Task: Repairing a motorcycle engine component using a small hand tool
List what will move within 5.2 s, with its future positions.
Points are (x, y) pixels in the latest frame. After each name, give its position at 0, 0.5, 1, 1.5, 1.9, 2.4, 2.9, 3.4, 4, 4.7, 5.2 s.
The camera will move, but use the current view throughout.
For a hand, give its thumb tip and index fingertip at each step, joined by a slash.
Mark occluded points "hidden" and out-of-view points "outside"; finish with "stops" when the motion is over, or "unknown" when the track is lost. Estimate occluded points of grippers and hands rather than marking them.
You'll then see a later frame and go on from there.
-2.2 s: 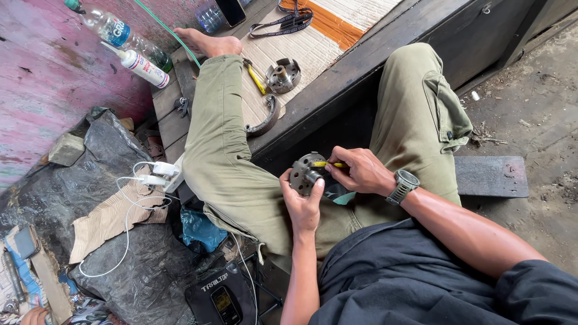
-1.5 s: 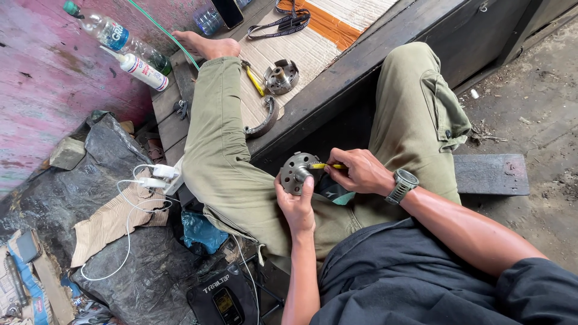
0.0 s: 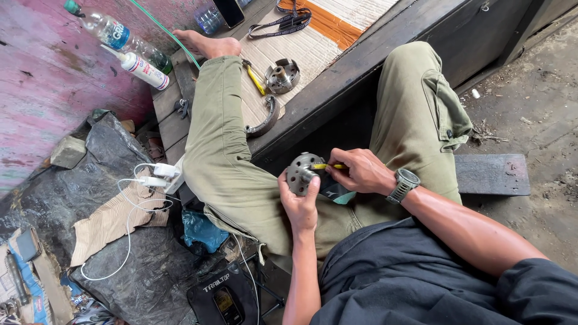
perforated metal disc with hub: (306, 173) (306, 174) (314, 176) (316, 177) (317, 176) (319, 178) (318, 178) (313, 178) (309, 175) (315, 180) (310, 177)
left hand: (319, 178)/(297, 166) (323, 178)/(300, 166) (329, 180)/(308, 166) (331, 181)/(310, 168) (332, 181)/(311, 169) (332, 182)/(311, 169) (331, 182)/(310, 168) (327, 182)/(306, 170) (325, 181)/(303, 171) (328, 186)/(307, 172) (323, 182)/(302, 170)

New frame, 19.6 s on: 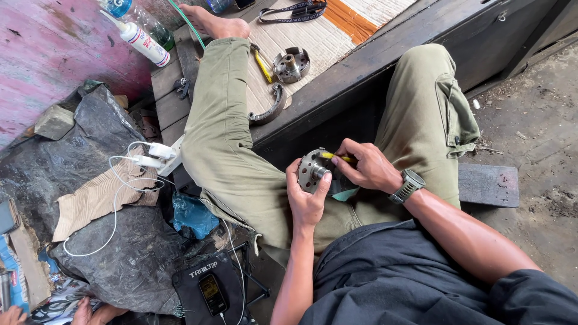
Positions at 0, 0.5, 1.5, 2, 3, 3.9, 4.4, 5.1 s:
perforated metal disc with hub: (314, 171) (313, 169) (310, 161) (308, 96) (321, 82) stops
yellow-handled small brush: (338, 157) (335, 162) (331, 158) (322, 82) (344, 124) (357, 136) (354, 140) (352, 138)
curved metal brake shoe: (274, 110) (274, 110) (274, 110) (279, 100) (323, 154) (329, 157) (326, 159) (322, 159)
left hand: (329, 176)/(305, 160) (328, 175)/(303, 159) (296, 163)/(296, 153) (290, 102)/(279, 92) (330, 154)/(322, 141) (321, 148)/(323, 137) (321, 152)/(319, 147) (320, 155)/(315, 151)
right hand: (335, 161)/(339, 158) (334, 164)/(338, 160) (320, 171)/(321, 152) (317, 98)/(324, 85) (342, 127)/(339, 122) (345, 143)/(344, 140) (341, 146)/(339, 144) (339, 147)/(337, 144)

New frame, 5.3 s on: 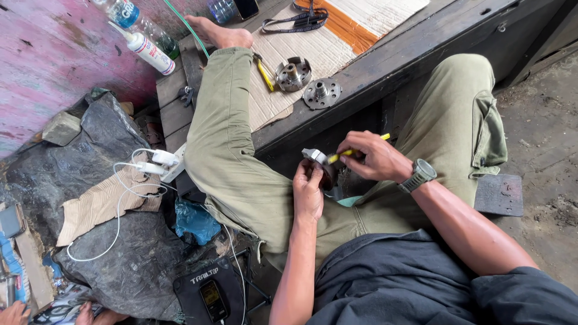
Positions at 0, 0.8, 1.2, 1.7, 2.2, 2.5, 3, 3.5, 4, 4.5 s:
yellow-handled small brush: (352, 151) (349, 150) (351, 148) (352, 148) (348, 153) (347, 153) (352, 148) (360, 139) (354, 145) (347, 153)
curved metal brake shoe: (324, 168) (315, 162) (314, 161) (319, 161) (320, 161) (319, 161) (317, 161) (325, 160) (319, 160) (317, 160)
left hand: (321, 164)/(316, 159) (321, 163)/(311, 157) (319, 164)/(311, 156) (308, 159)/(313, 154) (309, 159)/(314, 154) (309, 159)/(314, 155) (307, 159)/(312, 155) stops

